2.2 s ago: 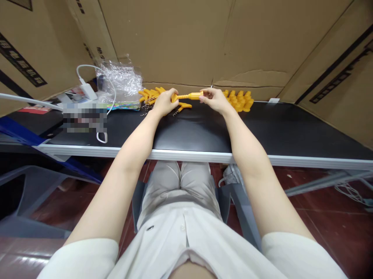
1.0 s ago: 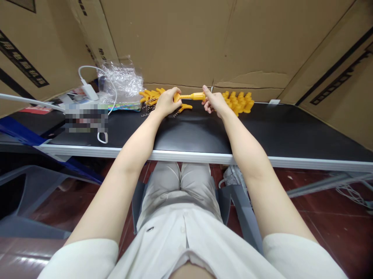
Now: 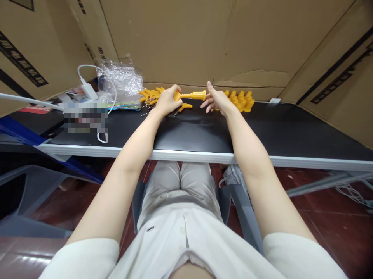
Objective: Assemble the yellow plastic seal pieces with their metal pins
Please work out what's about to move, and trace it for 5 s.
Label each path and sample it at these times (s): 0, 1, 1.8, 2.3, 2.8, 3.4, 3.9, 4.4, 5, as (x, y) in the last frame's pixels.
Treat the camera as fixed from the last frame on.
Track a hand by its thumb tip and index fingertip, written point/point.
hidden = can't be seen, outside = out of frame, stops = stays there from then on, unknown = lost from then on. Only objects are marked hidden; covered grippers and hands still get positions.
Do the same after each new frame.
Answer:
right hand: (201, 82)/(199, 96) (198, 84)/(202, 99) (196, 89)/(202, 98) (197, 86)/(202, 98) (196, 93)/(201, 93) (198, 82)/(202, 97) (199, 83)/(202, 98) (198, 94)/(200, 95) (196, 91)/(200, 95)

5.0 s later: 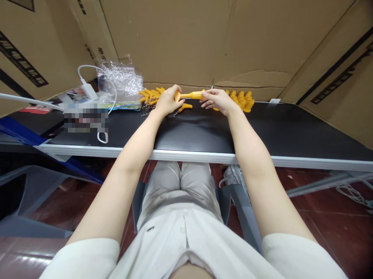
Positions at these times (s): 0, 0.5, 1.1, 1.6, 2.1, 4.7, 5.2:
yellow T-handle with metal spiral pin: (180, 96) (180, 96) (180, 96) (179, 96) (180, 96) (216, 100) (216, 100)
left hand: (182, 102)/(181, 94) (181, 102)/(182, 93) (182, 102)/(182, 93) (182, 102)/(181, 94) (181, 102)/(182, 94) (180, 114)/(186, 113) (182, 113)/(188, 108)
right hand: (197, 91)/(200, 96) (197, 90)/(201, 96) (197, 88)/(202, 96) (200, 82)/(202, 95) (196, 90)/(201, 96) (224, 104)/(226, 98) (214, 104)/(216, 102)

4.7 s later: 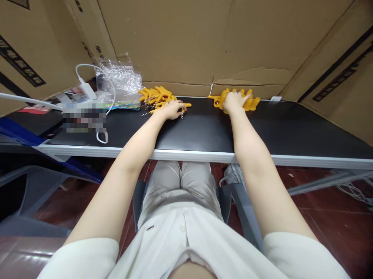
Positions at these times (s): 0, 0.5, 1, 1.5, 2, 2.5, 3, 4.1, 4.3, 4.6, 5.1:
yellow T-handle with metal spiral pin: (183, 106) (184, 110) (184, 106) (180, 95) (180, 97) (176, 95) stops
yellow flared plastic sleeve: hidden (215, 106) (210, 103) (208, 95) (201, 96) (196, 95) (198, 92) (199, 93) (200, 93) (198, 92) (197, 93)
left hand: (180, 113)/(186, 112) (181, 112)/(188, 107) (181, 106)/(183, 105) (181, 98)/(181, 94) (181, 101)/(183, 94) (176, 100)/(179, 93) (176, 98)/(180, 91) (178, 99)/(181, 92) (179, 99)/(181, 92) (180, 98)/(180, 92) (182, 99)/(180, 92)
right hand: (224, 102)/(226, 96) (214, 102)/(216, 100) (210, 109)/(210, 102) (208, 99)/(206, 94) (196, 100)/(194, 93) (193, 96)/(199, 92) (201, 79)/(198, 94) (204, 74)/(199, 93) (204, 73)/(198, 93) (200, 80)/(199, 90) (196, 91)/(199, 92)

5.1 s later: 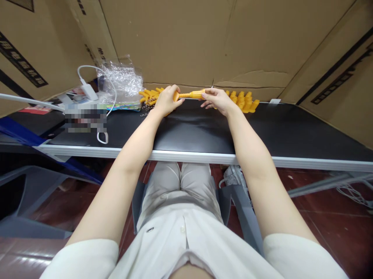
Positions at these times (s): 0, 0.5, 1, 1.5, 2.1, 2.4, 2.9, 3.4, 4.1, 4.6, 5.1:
right hand: (196, 92)/(200, 94) (195, 91)/(199, 95) (196, 84)/(203, 97) (197, 84)/(200, 97) (194, 100)/(194, 95) (193, 101)/(195, 96) (192, 102)/(198, 100) (192, 98)/(201, 100) (192, 104)/(197, 95) stops

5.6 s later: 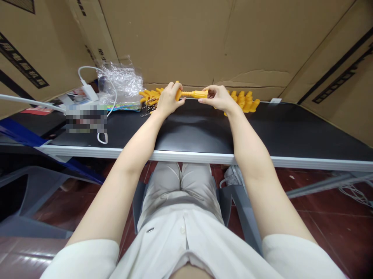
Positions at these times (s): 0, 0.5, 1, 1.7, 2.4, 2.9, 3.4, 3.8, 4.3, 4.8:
yellow T-handle with metal spiral pin: (180, 95) (180, 93) (207, 97) (211, 98) (211, 98) (211, 98) (211, 98) hidden hidden hidden
yellow flared plastic sleeve: (200, 95) (199, 93) (221, 99) (221, 101) (221, 101) hidden hidden hidden hidden hidden
yellow T-handle with metal spiral pin: hidden hidden hidden hidden hidden (163, 103) (167, 93) (170, 83) (171, 83) (178, 93)
yellow flared plastic sleeve: hidden hidden hidden hidden hidden (209, 108) (205, 106) (197, 102) stops
left hand: (181, 100)/(182, 91) (183, 101)/(183, 83) (180, 103)/(183, 85) (181, 104)/(184, 89) (164, 106)/(164, 102) (165, 111)/(164, 102) unknown
right hand: (194, 104)/(200, 95) (196, 91)/(199, 90) (210, 101)/(204, 101) (212, 107)/(209, 100) (223, 98)/(229, 97) (207, 105)/(207, 104) (202, 110)/(205, 105) (196, 107)/(193, 101) (194, 108)/(191, 102) (195, 105)/(193, 99)

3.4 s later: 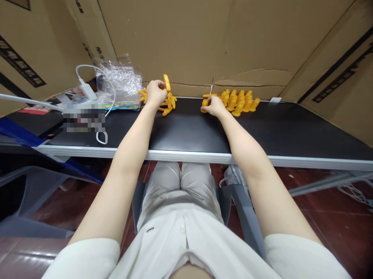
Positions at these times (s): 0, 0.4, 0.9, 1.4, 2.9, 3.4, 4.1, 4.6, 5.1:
yellow T-handle with metal spiral pin: (166, 92) (169, 82) (170, 82) (177, 92) (175, 97) (176, 94) stops
yellow flared plastic sleeve: (205, 105) (197, 101) (195, 101) (197, 100) (196, 97) stops
right hand: (202, 109)/(204, 104) (195, 106)/(192, 100) (193, 107)/(191, 101) (195, 105)/(193, 99) (195, 103)/(195, 90) (194, 82)/(199, 100) (200, 78)/(199, 93) (195, 89)/(199, 92) (195, 84)/(201, 95)

